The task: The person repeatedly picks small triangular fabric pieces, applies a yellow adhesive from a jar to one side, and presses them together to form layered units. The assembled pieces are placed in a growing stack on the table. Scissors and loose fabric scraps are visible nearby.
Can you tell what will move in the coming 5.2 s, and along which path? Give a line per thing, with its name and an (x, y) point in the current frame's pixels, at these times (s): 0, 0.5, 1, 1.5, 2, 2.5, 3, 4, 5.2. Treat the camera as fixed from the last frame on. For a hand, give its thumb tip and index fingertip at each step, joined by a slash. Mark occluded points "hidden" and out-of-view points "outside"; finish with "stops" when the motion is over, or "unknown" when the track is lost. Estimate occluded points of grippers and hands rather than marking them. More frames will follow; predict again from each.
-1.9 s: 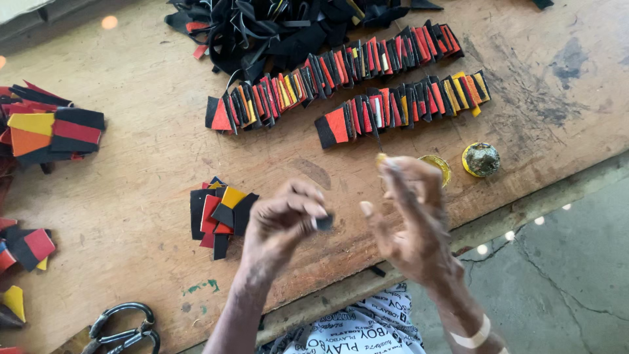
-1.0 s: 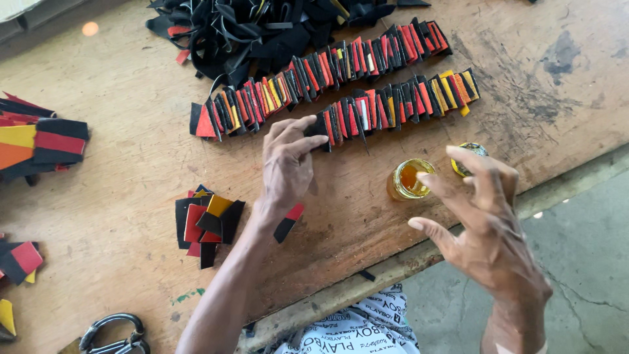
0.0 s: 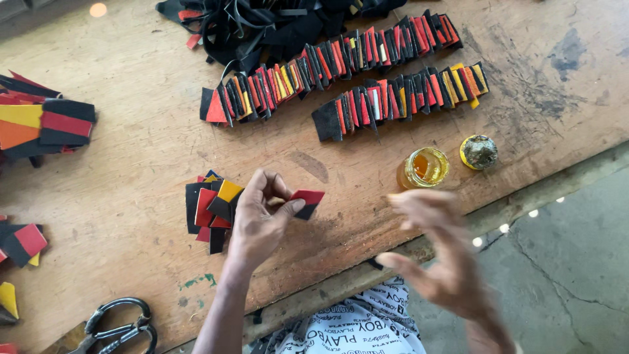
red and black pointed fabric piece: (306, 204) (321, 212) (314, 201) (306, 193) (308, 204) (308, 184) (310, 183) (319, 127) (319, 127)
black tapered fabric piece: (238, 205) (238, 205) (238, 205) (238, 205) (238, 205) (238, 205) (238, 205) (238, 205) (275, 232)
yellow and black fabric piece: (225, 199) (225, 199) (225, 199) (225, 199) (225, 199) (225, 199) (225, 199) (225, 199) (266, 222)
left hand: (303, 200)/(286, 191) (310, 211)/(317, 190) (308, 207)/(308, 179) (300, 202)/(297, 175) (304, 206)/(298, 175) (303, 190)/(295, 166) (306, 192)/(299, 167) (285, 163)/(301, 151) (217, 235)/(211, 198)
right hand: (387, 260)/(401, 204) (337, 266)/(344, 187) (328, 240)/(329, 199) (332, 264)/(312, 248) (352, 213)/(359, 181) (346, 234)/(327, 225) (337, 236)/(323, 219) (343, 244)/(348, 199) (273, 211)/(251, 172)

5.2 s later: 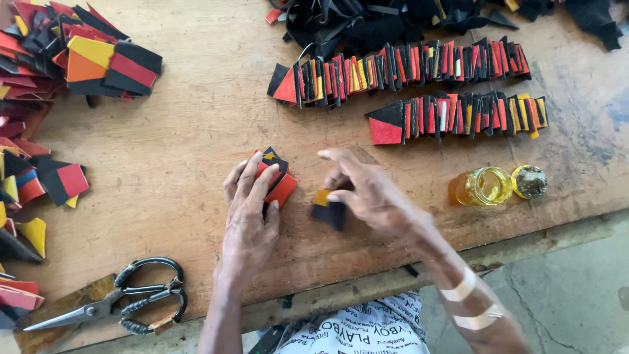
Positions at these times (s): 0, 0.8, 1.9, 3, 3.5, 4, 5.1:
black tapered fabric piece: (337, 215) (375, 200) (393, 205) (390, 201) (415, 235) (405, 120) (399, 121)
yellow and black fabric piece: (322, 205) (352, 197) stops
left hand: (271, 207)/(276, 169) (365, 219)/(362, 188) (373, 208)/(374, 185) (375, 206)/(377, 178) (391, 234)/(398, 213) (393, 137)/(397, 123) (356, 200)/(350, 181)
right hand: (329, 195)/(318, 152) (480, 224)/(490, 187) (456, 238)/(515, 193) (381, 261)/(401, 215) (422, 210)/(461, 173) (499, 220)/(571, 180) (507, 227)/(546, 191)

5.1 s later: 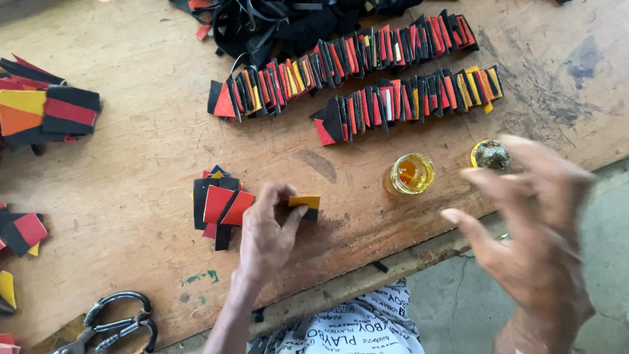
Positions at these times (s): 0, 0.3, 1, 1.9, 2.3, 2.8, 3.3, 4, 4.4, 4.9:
yellow and black fabric piece: (305, 206) (317, 207) (317, 210) (310, 159) (327, 132) (322, 130) stops
orange-red fabric piece: (239, 207) (239, 207) (239, 207) (239, 207) (239, 207) (239, 207) (239, 207) (247, 216) (289, 206) (295, 201)
red and black four-sided fabric piece: (219, 204) (219, 204) (219, 204) (219, 204) (219, 204) (219, 204) (219, 204) (225, 214) (279, 197) (279, 197)
left hand: (306, 206)/(295, 189) (312, 213)/(313, 196) (311, 216)/(314, 193) (309, 175)/(310, 159) (332, 138)/(326, 123) (310, 153)/(316, 134) (238, 241)/(222, 189) (240, 235)/(222, 187) (240, 238)/(228, 196) (299, 216)/(288, 190)
right hand: (444, 214)/(469, 175) (357, 272)/(366, 209) (336, 258)/(337, 215) (404, 209)/(452, 164) (409, 221)/(452, 169) (384, 229)/(412, 180) (249, 227)/(239, 169) (246, 219)/(236, 165) (308, 204)/(285, 163) (422, 219)/(419, 182)

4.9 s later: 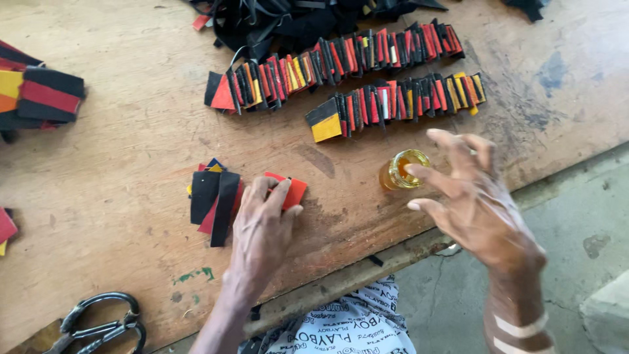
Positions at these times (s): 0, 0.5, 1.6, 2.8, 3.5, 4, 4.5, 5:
orange-red fabric piece: (294, 193) (300, 188) (326, 194) (330, 118) stops
red and black four-sided fabric piece: (273, 180) (273, 180) (273, 180) (273, 180) (284, 191) (303, 193) (307, 199) (296, 166)
left hand: (297, 207)/(287, 182) (293, 196)/(282, 184) (311, 205)/(315, 182) (295, 149)/(302, 132) (280, 206)/(271, 162) (306, 196)/(306, 179) (307, 203)/(308, 182) (297, 169)/(288, 154)
right hand: (416, 209)/(413, 175) (424, 218)/(426, 185) (332, 247)/(336, 193) (410, 214)/(417, 170) (422, 216)/(424, 185) (375, 263)/(389, 208) (328, 270)/(329, 224) (334, 289)/(319, 253)

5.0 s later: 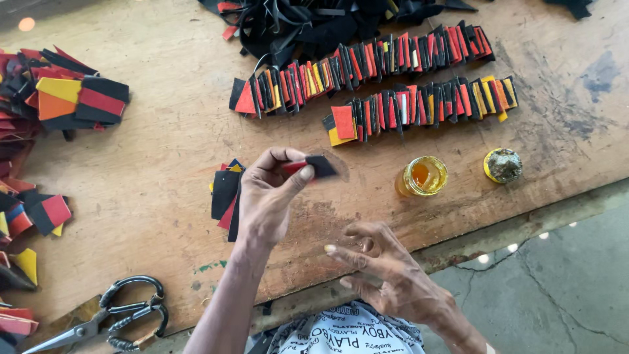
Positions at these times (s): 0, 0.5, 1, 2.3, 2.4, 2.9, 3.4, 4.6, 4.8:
red and black four-sided fabric piece: (311, 167) (339, 121) (333, 126) stops
long black fabric strip: (235, 221) (235, 221) hidden (239, 215) (243, 217) (288, 211) (298, 187) (329, 218) (331, 221)
long black and red fabric piece: (226, 199) (226, 199) hidden (230, 206) (232, 206) (280, 188) stops
left hand: (311, 169)/(303, 155) (336, 136)/(337, 133) (281, 156)/(295, 144) (214, 191)/(225, 174) (218, 195)/(229, 179) (207, 196)/(213, 174) (298, 208)/(292, 196) (323, 210)/(329, 186) (326, 212)/(332, 187)
right hand: (345, 290)/(329, 252) (352, 288)/(339, 247) (343, 245)/(357, 189) (259, 198)/(247, 162) (261, 196)/(249, 160) (313, 192)/(293, 154) (431, 216)/(430, 177) (354, 264)/(373, 186) (348, 264)/(364, 180)

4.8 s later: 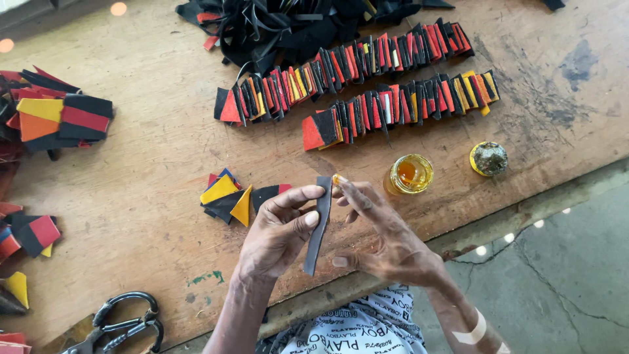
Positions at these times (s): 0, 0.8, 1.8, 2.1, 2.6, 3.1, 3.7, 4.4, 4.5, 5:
long black fabric strip: (318, 225) (303, 193) (312, 226) (297, 184) (310, 132) (327, 134) (320, 134) stops
long black and red fabric piece: (269, 195) (269, 195) (269, 195) (269, 195) (269, 195) (269, 195) (282, 214) (300, 236) (300, 240) (299, 229)
left hand: (313, 216)/(318, 191) (299, 203)/(295, 157) (309, 228)/(314, 185) (296, 196)/(290, 177) (304, 149)/(302, 138) (312, 154)/(321, 143) (284, 220)/(278, 179) (299, 227)/(296, 210) (301, 232)/(298, 213) (302, 225)/(300, 200)
right hand: (338, 266)/(347, 182) (324, 268)/(319, 234) (340, 198)/(329, 170) (389, 190)/(410, 154) (424, 207)/(447, 168) (418, 214)/(429, 174) (417, 216)/(423, 179) (345, 287)/(334, 198) (345, 288)/(327, 198) (336, 286)/(329, 203)

